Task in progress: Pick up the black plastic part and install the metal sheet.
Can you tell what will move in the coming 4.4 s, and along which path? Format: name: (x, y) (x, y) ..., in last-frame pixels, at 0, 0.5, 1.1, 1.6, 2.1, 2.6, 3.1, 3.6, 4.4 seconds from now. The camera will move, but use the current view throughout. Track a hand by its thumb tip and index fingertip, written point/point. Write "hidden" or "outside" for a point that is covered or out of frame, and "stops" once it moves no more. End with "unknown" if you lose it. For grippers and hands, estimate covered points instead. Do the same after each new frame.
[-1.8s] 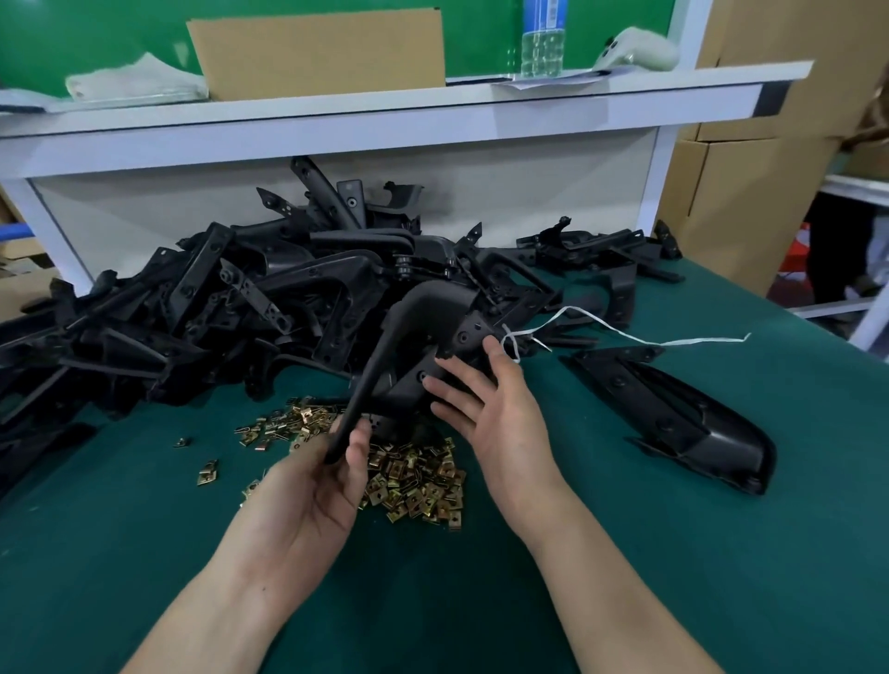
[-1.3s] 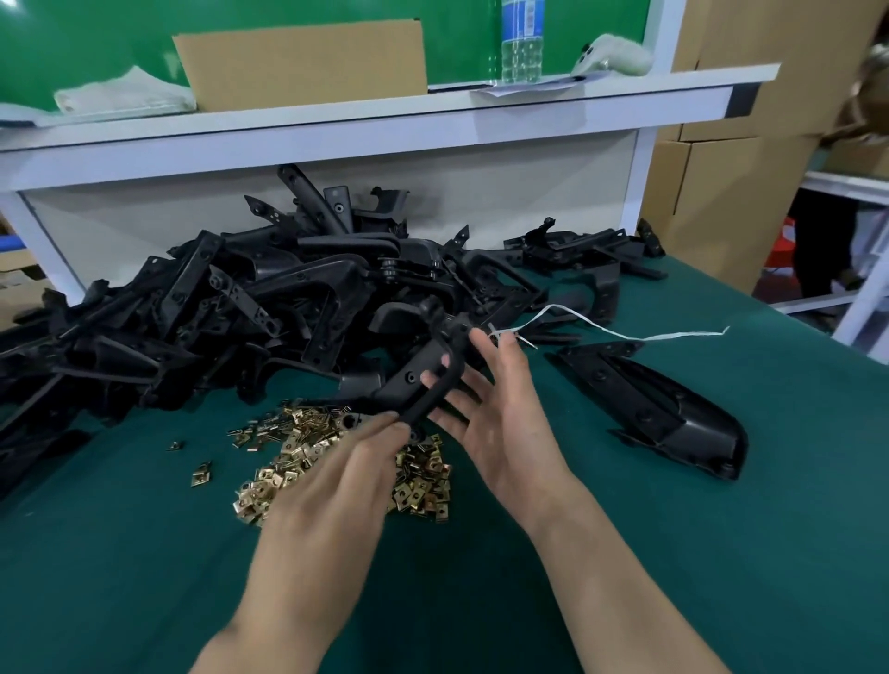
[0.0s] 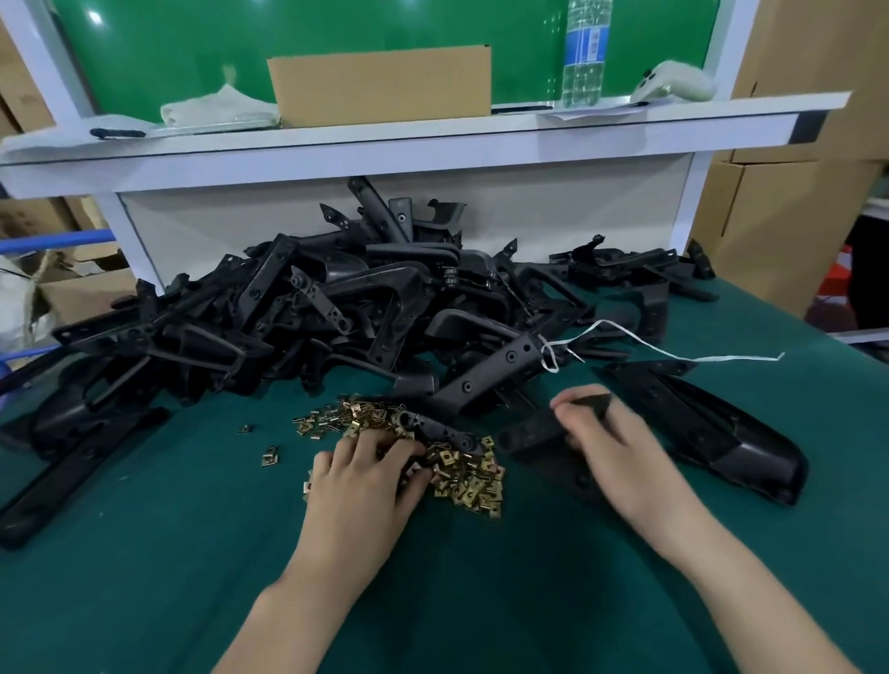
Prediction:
black plastic bracket: (558, 445) (559, 484) (561, 485) (562, 498) (558, 507) stops
brass metal clip: hidden hidden (411, 440) (498, 470) (499, 470) (490, 459) (486, 459) (486, 457) (473, 450)
left hand: (422, 480)/(415, 460) (414, 463)/(414, 455) (410, 444)/(417, 437) (498, 484)/(508, 462) (498, 483)/(509, 457) (485, 471)/(495, 447) (484, 465)/(490, 453) (485, 467)/(488, 453) (463, 450)/(478, 448)
right hand: (558, 406)/(547, 410) (575, 409)/(543, 428) (575, 398)/(535, 422) (568, 396)/(512, 431) (558, 404)/(505, 439) stops

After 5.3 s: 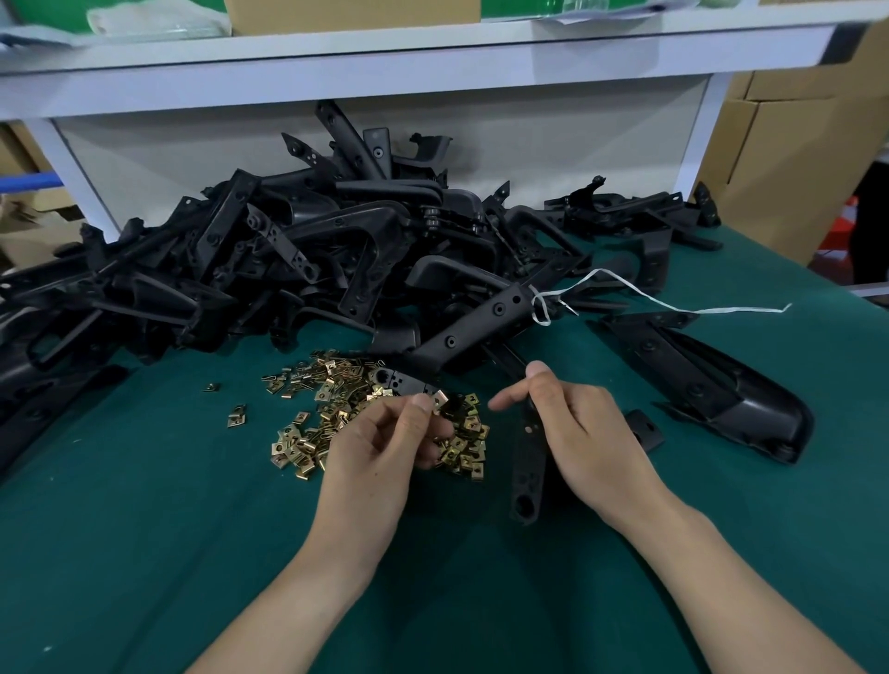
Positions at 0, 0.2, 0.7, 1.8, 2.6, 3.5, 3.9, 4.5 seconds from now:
black plastic bracket: (539, 466) (539, 465) (539, 465) (532, 475) (532, 481) (530, 490) (530, 491) (526, 498)
brass metal clip: (439, 400) (438, 399) (440, 400) (493, 436) (503, 445) (502, 453) (502, 456) (507, 461)
left hand: (422, 399)/(438, 414) (422, 402)/(438, 407) (435, 405)/(440, 392) (485, 443)/(499, 428) (494, 453)/(506, 434) (485, 449)/(513, 456) (486, 446)/(518, 461) (492, 452)/(519, 472)
right hand: (538, 358)/(492, 402) (538, 357)/(492, 401) (538, 357)/(490, 402) (525, 366)/(501, 435) (519, 372)/(484, 429) (517, 375)/(475, 431) (515, 378)/(475, 434) (507, 383)/(471, 439)

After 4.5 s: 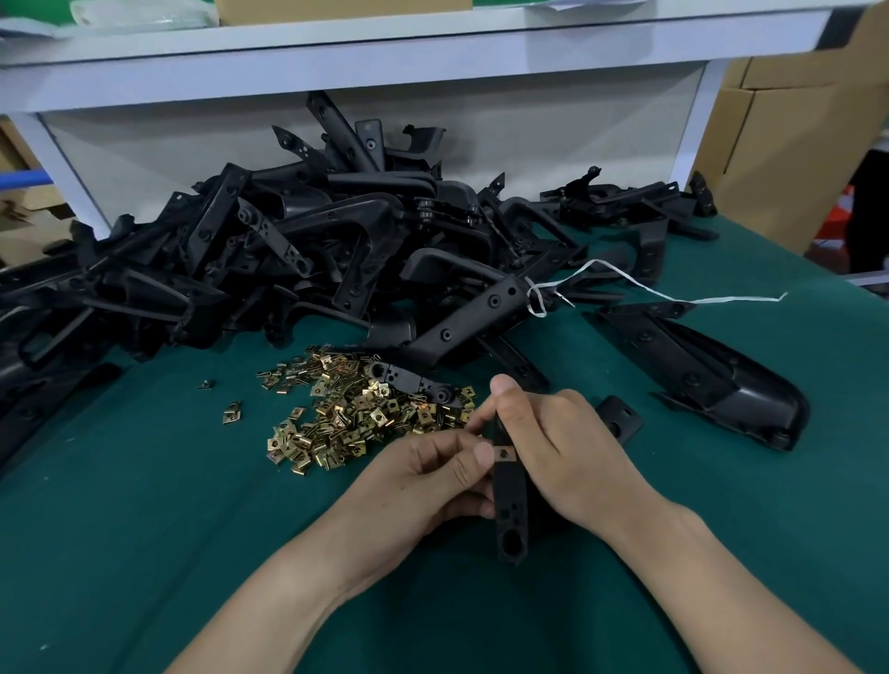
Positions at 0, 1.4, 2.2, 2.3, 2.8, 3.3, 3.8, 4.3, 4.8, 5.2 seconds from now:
black plastic bracket: (522, 489) (524, 493) (538, 459) stops
brass metal clip: (503, 453) (508, 459) (519, 423) stops
brass metal clip: hidden hidden hidden hidden hidden hidden hidden (425, 395) (467, 410) (462, 412)
left hand: (488, 444)/(516, 464) (495, 454)/(509, 476) (411, 431)/(403, 404) (411, 432)/(404, 409) (392, 414)/(383, 403) (396, 414)/(388, 403) (419, 414)/(383, 417) (418, 406)/(414, 401) (468, 434)/(489, 394) (462, 432)/(474, 391)
right hand: (502, 375)/(467, 432) (519, 372)/(475, 433) (523, 351)/(506, 400) (524, 350)/(508, 395) (543, 339)/(502, 386) stops

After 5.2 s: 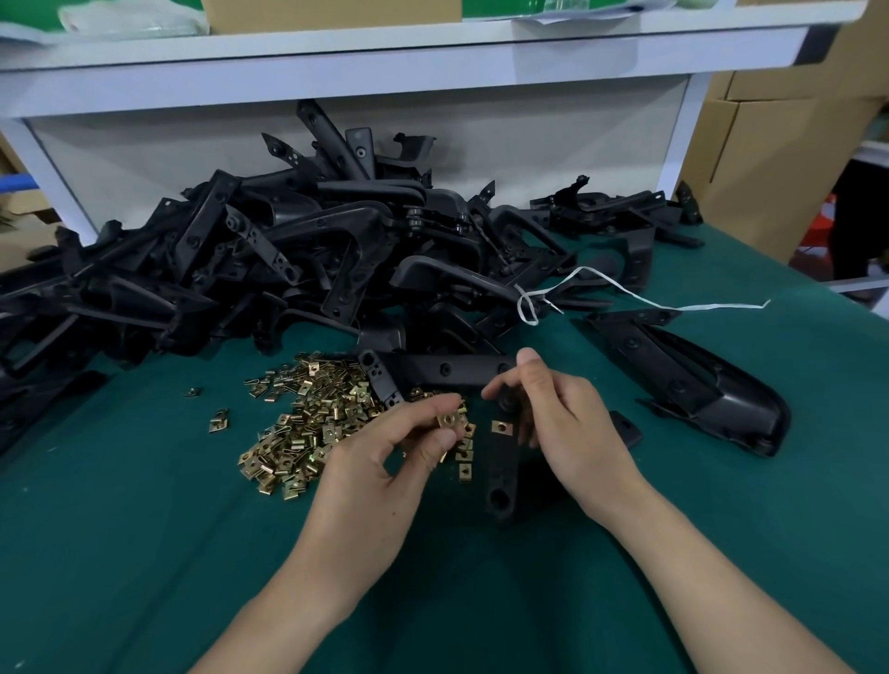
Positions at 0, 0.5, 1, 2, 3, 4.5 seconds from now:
brass metal clip: (449, 420) (451, 424) (436, 414) (430, 409) (466, 447) (480, 472)
left hand: (449, 440)/(461, 399) (436, 425)/(467, 422) (424, 405)/(450, 419) (426, 424)/(435, 397) (463, 451)/(474, 432) (473, 484)/(487, 468)

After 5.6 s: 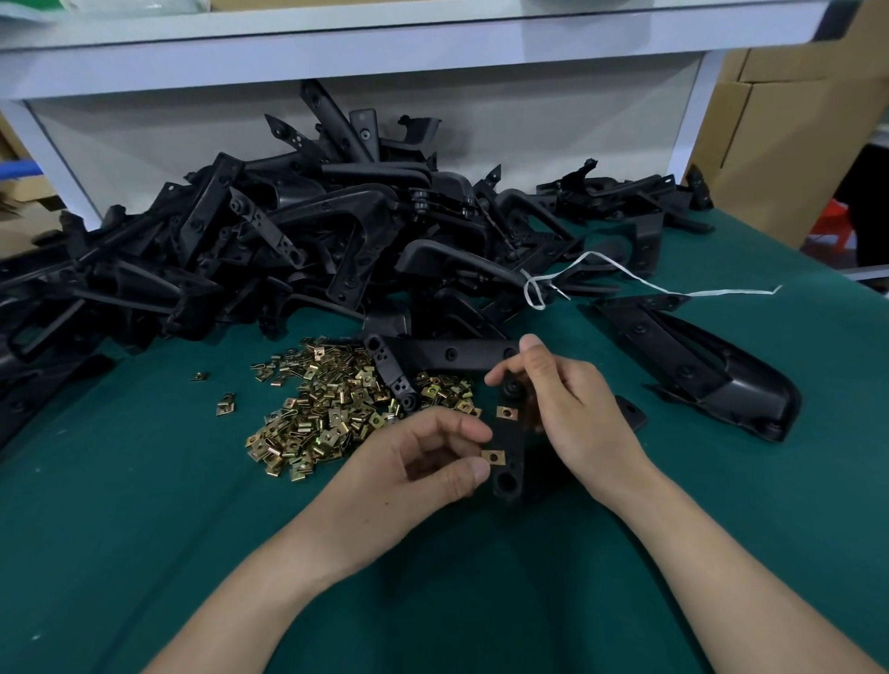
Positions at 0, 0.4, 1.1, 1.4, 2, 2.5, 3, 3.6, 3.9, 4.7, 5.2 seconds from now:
black plastic bracket: (529, 452) (530, 452) (527, 455) (528, 457) (529, 460) (530, 461) (526, 410) (488, 439) (487, 441) (486, 446) (486, 451)
brass metal clip: (507, 413) (506, 413) (506, 416) (505, 418) (506, 422) (507, 422) (525, 378) (484, 375) (482, 377) (494, 375) (490, 380)
brass metal clip: (493, 457) (494, 456) (499, 462) (501, 464) (506, 468) (511, 466) (494, 414) (436, 388) (433, 391) (439, 385) (436, 394)
left hand: (485, 469)/(495, 441) (470, 449)/(486, 438) (481, 458)/(494, 457) (486, 460)/(497, 455) (492, 464)/(499, 461) (496, 457)/(501, 473) (512, 456)/(499, 404) (445, 406)/(436, 373) (441, 404)/(436, 373) (448, 404)/(444, 364) (443, 408)/(438, 376)
right hand: (535, 331)/(490, 378) (531, 331)/(490, 379) (514, 343)/(487, 385) (504, 358)/(485, 388) (502, 359)/(486, 395) (500, 361)/(487, 396) (551, 325)/(541, 359) (474, 403)/(473, 362) (472, 403)/(470, 366) (489, 410)/(480, 365) (477, 421)/(477, 375)

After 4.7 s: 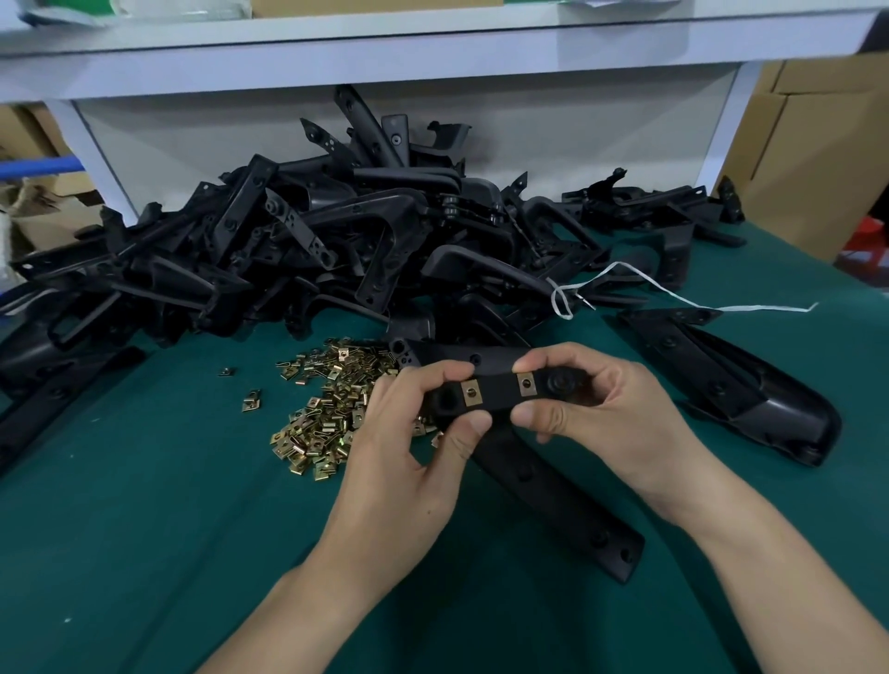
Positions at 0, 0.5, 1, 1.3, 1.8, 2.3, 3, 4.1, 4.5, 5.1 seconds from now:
black plastic bracket: (517, 456) (516, 461) (518, 460) (518, 463) (516, 464) (525, 429) (475, 355) (496, 395) (500, 438) (493, 452)
brass metal clip: (526, 385) (522, 389) (513, 392) (508, 396) (504, 398) (540, 371) (507, 402) (523, 387) (530, 381) (511, 386)
brass metal clip: (471, 392) (466, 401) (462, 402) (459, 407) (458, 411) (460, 411) (462, 410) (508, 378) (473, 376) (451, 398)
left hand: (479, 412)/(476, 371) (473, 416)/(469, 383) (478, 419)/(471, 377) (480, 425)/(465, 398) (474, 427)/(463, 400) (459, 435)/(493, 376) (478, 422)/(484, 385) (464, 403)/(386, 294) (496, 420)/(478, 387) (482, 420)/(452, 376)
right hand: (521, 420)/(512, 374) (508, 430)/(509, 384) (503, 418)/(492, 382) (498, 422)/(490, 388) (493, 422)/(487, 391) (519, 378)/(501, 390) (489, 416)/(489, 372) (545, 379)/(550, 442) (496, 409)/(513, 377) (502, 416)/(495, 375)

